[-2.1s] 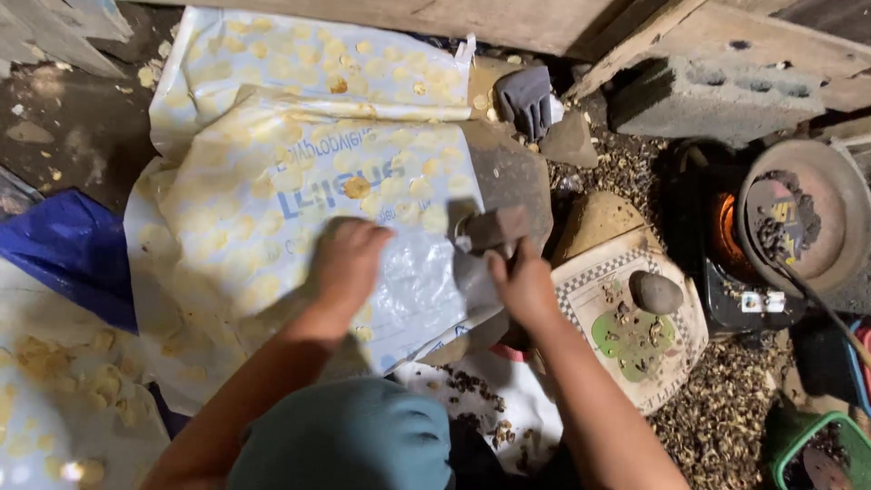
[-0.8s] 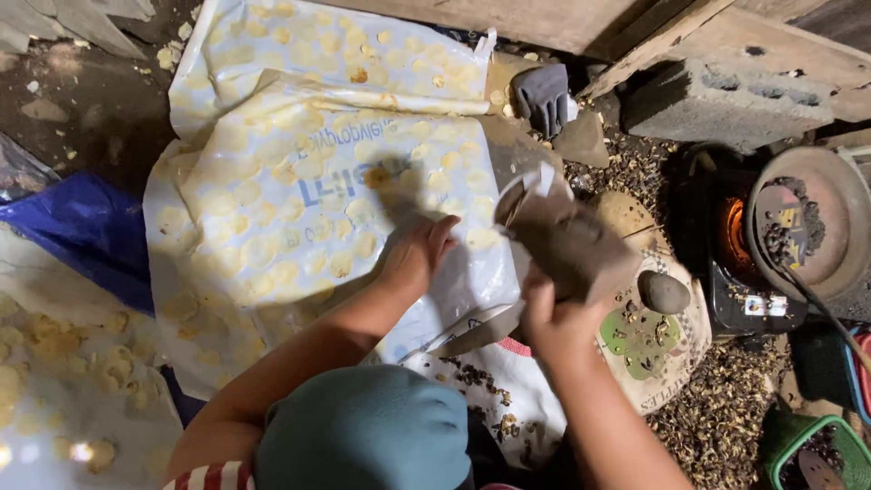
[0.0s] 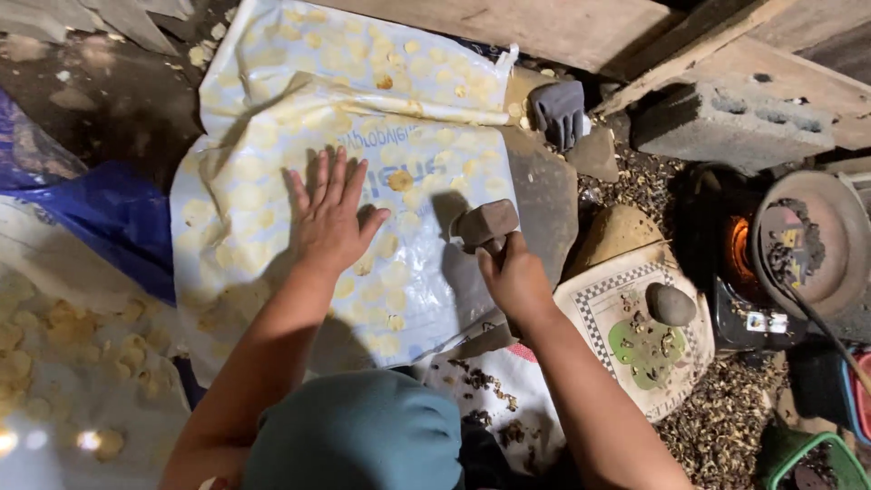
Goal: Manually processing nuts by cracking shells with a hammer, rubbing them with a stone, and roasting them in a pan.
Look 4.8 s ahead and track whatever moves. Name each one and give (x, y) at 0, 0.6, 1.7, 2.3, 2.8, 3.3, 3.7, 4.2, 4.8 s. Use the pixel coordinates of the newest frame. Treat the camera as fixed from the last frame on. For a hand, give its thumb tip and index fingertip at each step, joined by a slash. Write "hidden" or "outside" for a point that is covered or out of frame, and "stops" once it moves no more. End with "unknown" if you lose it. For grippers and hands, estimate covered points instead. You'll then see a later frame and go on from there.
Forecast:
hammer with brown handle: (490, 231) (457, 277) (481, 296) stops
wooden-handled slotted ladle: (796, 293) (796, 293) (782, 291) (825, 295) (840, 300) (852, 328) (793, 374) outside outside
white printed plastic sheet: (347, 231) (357, 208) (466, 216) stops
scoop of dark roasted nuts: hidden hidden (779, 260) (793, 251) (802, 256) (781, 268) (672, 318) (634, 328) (634, 328)
left hand: (389, 211)/(363, 164) (390, 193)/(365, 143) unknown
right hand: (482, 261)/(508, 262) (454, 304)/(475, 280) outside (833, 364)/(829, 351) (850, 381)/(846, 366) (869, 426)/(855, 407) (815, 473)/(811, 443) outside (870, 391)/outside

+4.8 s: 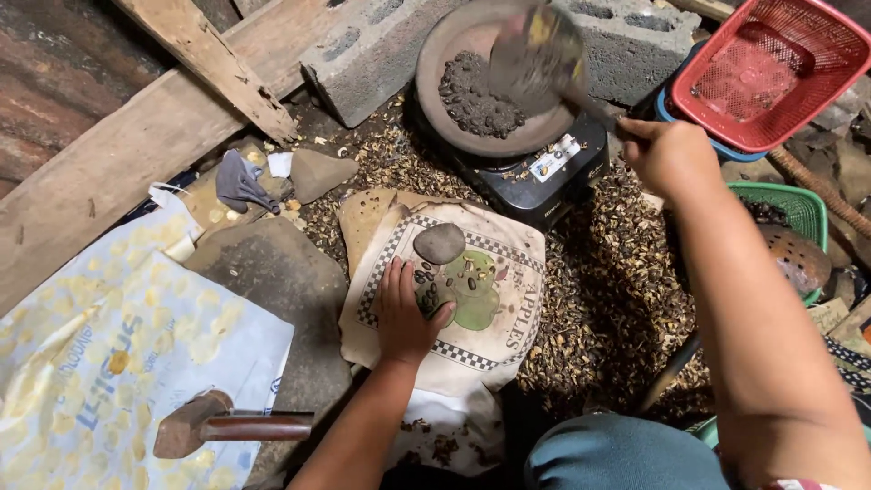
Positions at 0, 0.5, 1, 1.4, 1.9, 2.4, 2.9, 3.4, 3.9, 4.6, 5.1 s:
wooden-handled slotted ladle: (561, 82) (552, 71) (528, 59) (547, 77) (541, 99) (548, 109) (555, 118) (560, 130) (533, 138) stops
round grey stone: (438, 244) (438, 244) (438, 244) (438, 244) (438, 244) (438, 244) (438, 244) (438, 244) (443, 235) (477, 273) (486, 282)
left hand: (456, 305)/(410, 264) (454, 302)/(410, 265) (451, 302)/(410, 264) (448, 300)/(411, 264) (450, 297)/(413, 264) (448, 298)/(413, 264) (444, 296)/(411, 264) (438, 296)/(411, 264) (445, 301)/(414, 269) (447, 286)/(443, 280) (428, 284)/(424, 271)
right hand: (628, 153)/(620, 132) (588, 169)/(588, 139) (594, 156)/(590, 127) (588, 157)/(582, 139) (580, 197)/(583, 213) (595, 193)/(581, 209) (588, 196)/(582, 201) (571, 206)/(574, 216) (444, 243)/(435, 221) (473, 285)/(479, 257) (487, 294)/(487, 265)

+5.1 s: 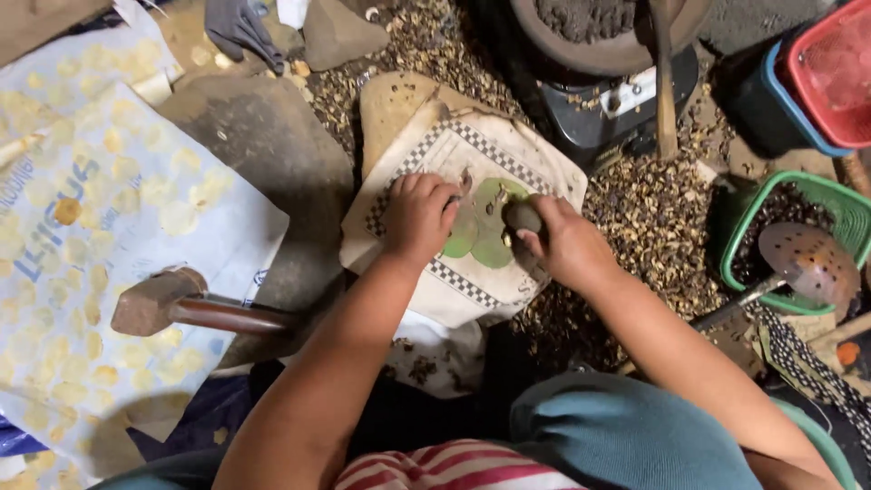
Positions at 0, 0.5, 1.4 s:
round grey stone: (523, 216) (497, 185) (496, 196)
right hand: (522, 230)/(529, 198) (499, 209)/(497, 176) (500, 217)/(506, 180)

